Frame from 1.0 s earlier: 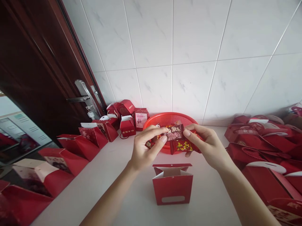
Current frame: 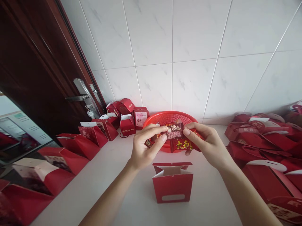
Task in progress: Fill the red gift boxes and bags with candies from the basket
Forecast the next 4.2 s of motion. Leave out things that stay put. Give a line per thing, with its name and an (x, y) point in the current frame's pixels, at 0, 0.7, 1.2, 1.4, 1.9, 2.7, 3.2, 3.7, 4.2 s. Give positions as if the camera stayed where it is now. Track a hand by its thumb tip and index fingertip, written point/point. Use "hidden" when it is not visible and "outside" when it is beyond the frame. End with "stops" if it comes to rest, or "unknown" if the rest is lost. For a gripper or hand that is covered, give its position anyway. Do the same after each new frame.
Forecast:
right hand: (183, 129)/(182, 137) (183, 130)/(182, 137) (183, 131)/(182, 137) (183, 130)/(183, 138) (183, 131)/(183, 137) (183, 132)/(183, 137) (181, 137)/(182, 136) stops

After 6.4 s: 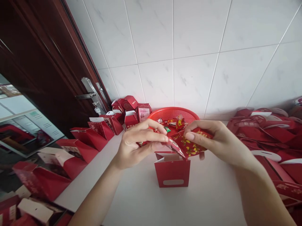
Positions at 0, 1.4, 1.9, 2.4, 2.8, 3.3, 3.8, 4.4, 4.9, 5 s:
red gift box with window: (173, 171) (172, 172) (173, 172) (172, 167) (177, 160) stops
red snack packet with yellow characters: (190, 146) (189, 144) (191, 144) (197, 138) (200, 139) (201, 138) (197, 144) (192, 146) stops
dark red candy with white lettering: (179, 136) (178, 138) (181, 138) (187, 131) (188, 132) (173, 139) (174, 143) hidden hidden hidden
small red candy with gold lettering: (203, 133) (192, 134) (194, 134) (205, 129) (209, 129) (215, 128) (199, 134) (191, 136) (192, 136) (195, 135)
left hand: (164, 143)/(172, 143) (165, 154)/(173, 153) (170, 154)/(174, 155) (166, 154)/(168, 161) (175, 143)/(178, 140) (171, 140)/(169, 134) (168, 143)/(171, 143) (169, 144)/(173, 152) (169, 144)/(176, 149) (168, 144)/(177, 145)
right hand: (185, 134)/(184, 139) (179, 137)/(185, 141) (182, 137)/(187, 141) (188, 131)/(191, 133) (191, 133)/(192, 133) (196, 132)/(197, 132) (192, 137)/(195, 141) (187, 137)/(192, 146) (186, 138)/(191, 146) (187, 137)/(190, 144)

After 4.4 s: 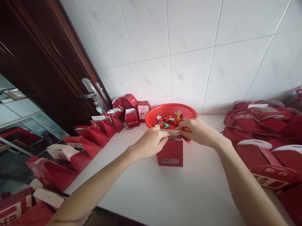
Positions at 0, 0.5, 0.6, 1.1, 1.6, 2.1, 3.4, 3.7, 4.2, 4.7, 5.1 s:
red snack packet with yellow characters: (187, 137) (187, 137) (187, 136) (178, 127) (174, 127) (152, 133) (158, 153) (158, 153) (162, 138) (169, 131) (171, 127)
small red candy with gold lettering: (186, 129) (187, 128) (189, 127) (191, 120) (188, 115) (192, 121) (168, 130) hidden hidden hidden hidden
left hand: (166, 136)/(169, 144) (165, 137)/(173, 141) (164, 136)/(173, 137) (175, 131)/(178, 124) (171, 126)/(171, 122) (147, 127)/(149, 128) (160, 147)/(158, 152) (158, 146)/(157, 150) (160, 132)/(163, 133) (163, 136)/(166, 131) (168, 136)/(167, 128)
right hand: (182, 130)/(187, 138) (181, 130)/(185, 137) (182, 129)/(185, 135) (177, 122)/(173, 113) (177, 113)/(174, 110) (188, 114)/(179, 116) (174, 132)/(164, 129) (173, 132)/(169, 138) (167, 138)/(165, 134) (174, 122)/(173, 119) (177, 121)/(180, 125)

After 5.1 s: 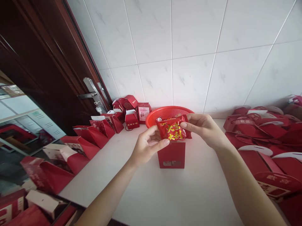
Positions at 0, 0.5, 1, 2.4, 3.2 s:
red snack packet with yellow characters: (174, 130) (173, 129) (173, 130) (175, 131) (179, 123)
left hand: (171, 140)/(169, 131) (169, 141)/(168, 132) (158, 125)/(159, 125) (160, 126)/(163, 128) (163, 137)/(166, 136)
right hand: (180, 124)/(183, 129) (181, 120)/(184, 129) (182, 120)/(187, 132) (183, 117)/(184, 122) (187, 116)/(189, 117)

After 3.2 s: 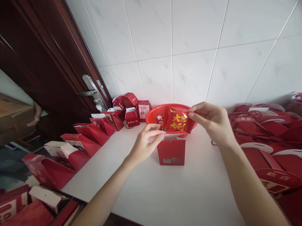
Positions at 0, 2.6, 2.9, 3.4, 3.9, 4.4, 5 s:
red snack packet with yellow characters: (179, 121) (171, 161) (171, 158) (175, 158) (174, 162) (174, 156) (174, 158)
left hand: (163, 135)/(166, 133) (166, 140)/(169, 132) (166, 135)/(167, 130) (167, 132)/(169, 127) (168, 132)/(169, 129) (166, 131)/(169, 130) (166, 135)/(168, 132)

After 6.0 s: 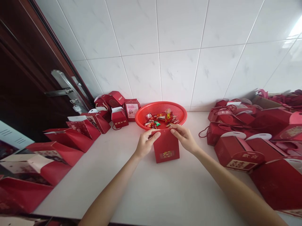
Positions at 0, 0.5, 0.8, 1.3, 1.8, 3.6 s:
red gift box with window: (166, 145) (166, 145) (166, 146) (166, 146) (176, 131) (179, 130)
red snack packet with yellow characters: (167, 154) (167, 155) (167, 155) (167, 155) (175, 140) (180, 139)
left hand: (161, 133)/(162, 131) (160, 132)/(162, 133) (160, 133)/(162, 136) (159, 133)/(162, 135) (154, 134)/(159, 129) (168, 155)/(169, 141)
right hand: (171, 129)/(168, 132) (171, 129)/(170, 133) (171, 129)/(171, 134) (172, 128)/(171, 132) (187, 114)/(186, 116) (187, 112)/(185, 118)

